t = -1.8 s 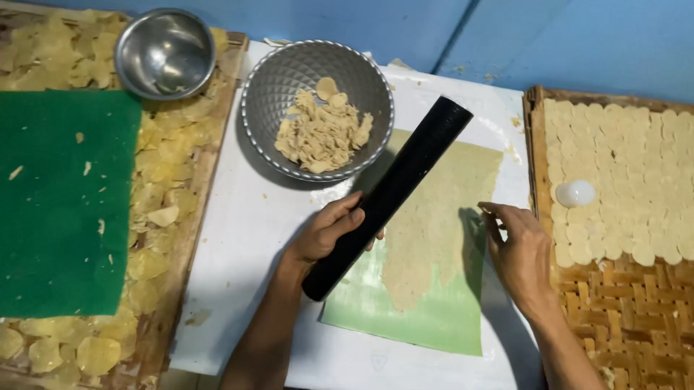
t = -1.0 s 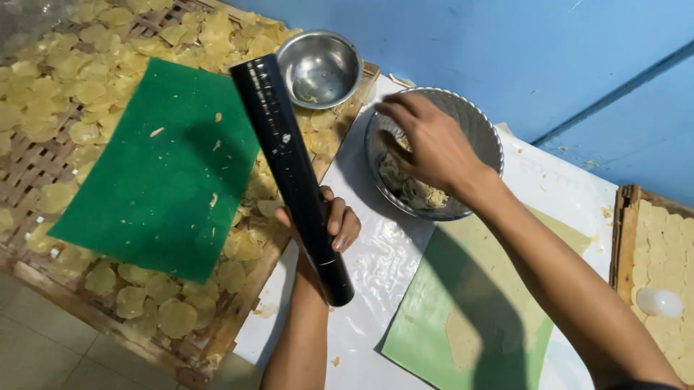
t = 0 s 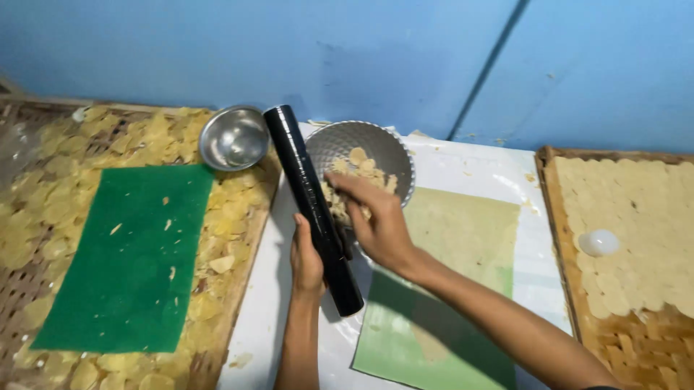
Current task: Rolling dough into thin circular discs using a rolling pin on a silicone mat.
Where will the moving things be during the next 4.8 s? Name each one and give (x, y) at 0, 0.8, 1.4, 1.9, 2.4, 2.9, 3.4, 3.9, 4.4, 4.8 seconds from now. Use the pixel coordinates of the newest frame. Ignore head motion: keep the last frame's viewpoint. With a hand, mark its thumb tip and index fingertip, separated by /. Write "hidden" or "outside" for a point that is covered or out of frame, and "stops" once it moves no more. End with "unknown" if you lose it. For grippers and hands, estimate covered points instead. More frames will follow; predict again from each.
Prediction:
black rolling pin: (313, 211) (545, 218) (455, 190) (491, 197) (466, 194) (483, 205) (473, 213) (479, 217) (487, 238) (487, 236)
left hand: (298, 219)/(316, 206) (519, 287)/(501, 304) (502, 166)/(478, 158) (525, 213)/(497, 211) (468, 213)/(455, 210) (490, 220)/(472, 213) (471, 222)/(468, 225) (478, 227)/(470, 228) (487, 252)/(493, 221) (486, 250)/(495, 221)
right hand: (344, 197)/(328, 176) (580, 126)/(568, 119) (451, 273)/(466, 249) (483, 253)/(481, 271) (494, 247)/(495, 244) (535, 272)/(534, 267) (504, 261)/(505, 260) (522, 259)/(532, 254) (529, 293)/(515, 266) (518, 262)/(523, 260)

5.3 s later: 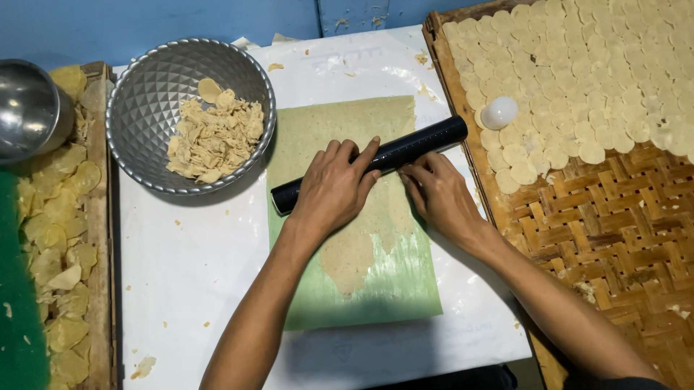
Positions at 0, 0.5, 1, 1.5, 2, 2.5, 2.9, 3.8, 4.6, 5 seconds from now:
black rolling pin: (370, 165) (373, 169) (369, 176) (384, 207) (345, 159) (357, 165) (351, 160) (357, 166) (360, 172) (336, 150)
small piece of dough: hidden hidden hidden hidden hidden hidden hidden (245, 123) (419, 143) (436, 144)
left hand: (375, 174)/(377, 144) (375, 182)/(383, 154) (376, 184)/(357, 149) (362, 222)/(377, 192) (318, 177)/(334, 139) (343, 188)/(334, 188) (343, 180)/(342, 157) (351, 182)/(345, 174) (356, 187)/(354, 157) (332, 167)/(318, 144)
right hand: (402, 177)/(403, 176) (407, 178)/(410, 174) (387, 137)/(383, 107) (430, 238)/(446, 195) (416, 297)/(413, 239) (267, 113)/(251, 100) (263, 112)/(270, 106) (274, 133)/(258, 120) (419, 151)/(423, 136) (445, 151)/(447, 139)

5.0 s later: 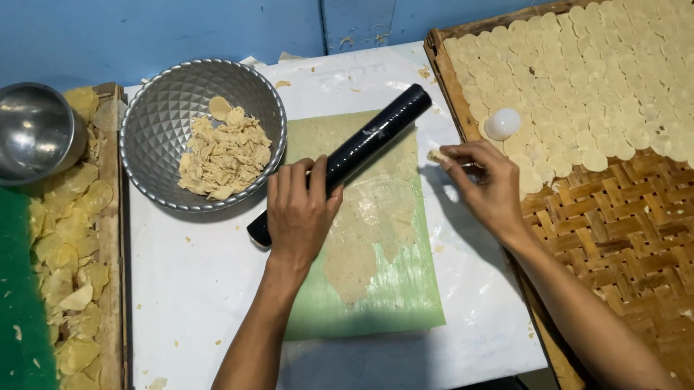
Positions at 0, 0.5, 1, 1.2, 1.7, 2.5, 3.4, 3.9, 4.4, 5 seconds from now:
black rolling pin: (340, 165) (355, 178) (354, 190) (352, 190) (353, 171) (379, 183) (370, 189) (361, 153) (357, 173) (363, 196)
small piece of dough: (437, 157) (407, 181) (404, 183) (403, 184) (401, 186) (401, 186) (401, 186) (401, 186) (401, 186) hidden
left hand: (337, 181)/(323, 160) (350, 196)/(339, 169) (347, 204)/(350, 178) (345, 205)/(348, 178) (353, 150)/(330, 115) (390, 199)/(369, 159) (361, 220)/(349, 182) (343, 171)/(343, 141) (369, 165)/(350, 131) (347, 220)/(367, 185)
right hand: (445, 163)/(447, 152) (421, 193)/(412, 178) (415, 159)/(410, 150) (411, 164)/(409, 140) (410, 121)/(420, 85) (411, 121)/(415, 97) (417, 147)/(417, 135) (409, 115)/(418, 107) (404, 158)/(411, 118) (412, 221)/(417, 175)

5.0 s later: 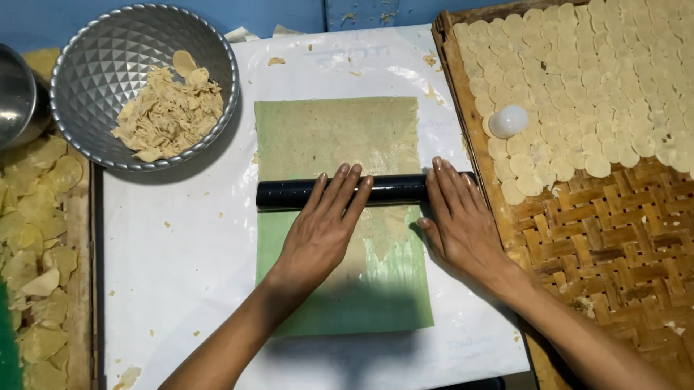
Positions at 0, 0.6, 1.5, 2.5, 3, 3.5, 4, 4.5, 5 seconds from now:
black rolling pin: (367, 191) (363, 207) (363, 212) (360, 193) (361, 218) (369, 270) (357, 210) (368, 254) (373, 286)
left hand: (348, 215)/(372, 180) (361, 223)/(373, 191) (385, 252)/(372, 191) (379, 209)/(367, 178) (387, 262)/(370, 195) (380, 287)/(373, 248) (379, 221)/(356, 192) (389, 293)/(365, 234) (384, 298)/(376, 266)
right hand: (417, 219)/(425, 171) (439, 177)/(439, 172) (415, 240)/(430, 188) (407, 148)/(416, 137) (412, 230)/(422, 174) (444, 283)/(440, 260) (397, 157)/(409, 135) (422, 263)/(430, 211) (433, 268)/(431, 249)

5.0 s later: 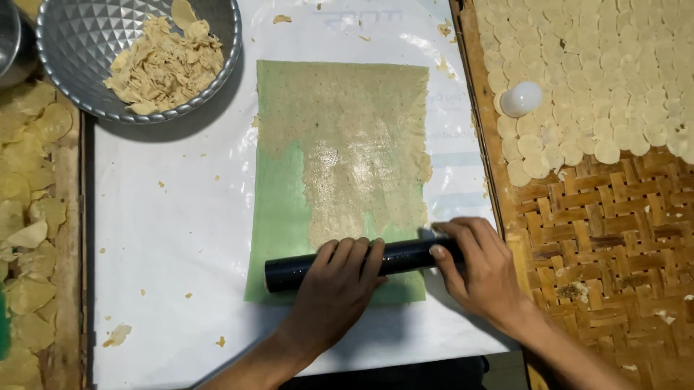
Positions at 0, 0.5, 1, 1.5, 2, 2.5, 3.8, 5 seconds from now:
black rolling pin: (375, 261) (366, 196) (384, 253) (319, 211) (294, 229) (294, 230) (293, 234) (303, 237)
light green mat with rolled dough sheet: (338, 182) (338, 182) (338, 182) (338, 182) (338, 182) (338, 182) (338, 182) (397, 129)
thin dough scrap: hidden hidden hidden hidden hidden (432, 166) (443, 151) (435, 190)
left hand: (387, 274)/(380, 241) (380, 198)/(358, 150) (392, 298)/(380, 272) (317, 273)/(290, 243) (306, 277)/(274, 261) (306, 279)/(274, 264) (303, 282)/(273, 268) (332, 273)/(294, 275)
right hand: (439, 246)/(437, 227) (412, 153)/(425, 114) (449, 302)/(447, 253) (485, 126)/(470, 117) (436, 109)/(423, 100) (430, 165)/(417, 135) (447, 154)/(440, 134) (441, 190)/(433, 183)

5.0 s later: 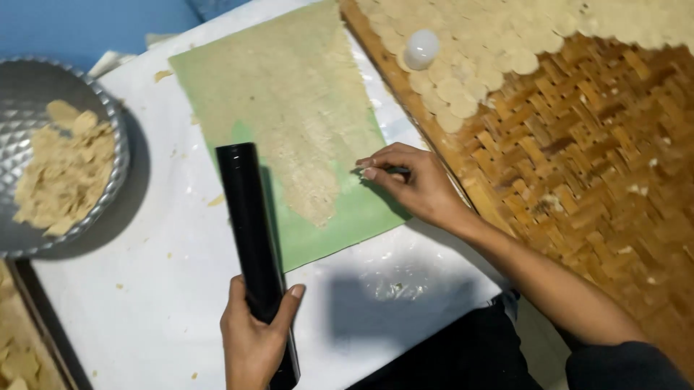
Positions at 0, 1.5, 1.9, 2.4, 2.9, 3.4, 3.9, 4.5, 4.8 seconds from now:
black rolling pin: (258, 265) (265, 262) (271, 196) (290, 162) (287, 177) (284, 184) stops
light green mat with rolled dough sheet: (298, 132) (295, 149) stops
thin dough scrap: (361, 173) (334, 159) (333, 158) (342, 151) (354, 142) (383, 134) (377, 158) (333, 146) (335, 151)
left hand: (299, 288)/(263, 304) (302, 281)/(273, 292) (282, 214)/(261, 213) (301, 178)/(281, 153) (290, 154)/(265, 126) (327, 168)/(312, 141) (371, 165)/(369, 157) (316, 148)/(326, 140) (326, 148)/(344, 147)
right hand: (366, 171)/(358, 167) (333, 162)/(333, 150) (341, 164)/(335, 159) (344, 141)/(329, 127) (342, 81)/(305, 93) (389, 68)/(322, 105) (390, 88)/(321, 111) (341, 153)/(334, 137) (336, 155)/(329, 141)

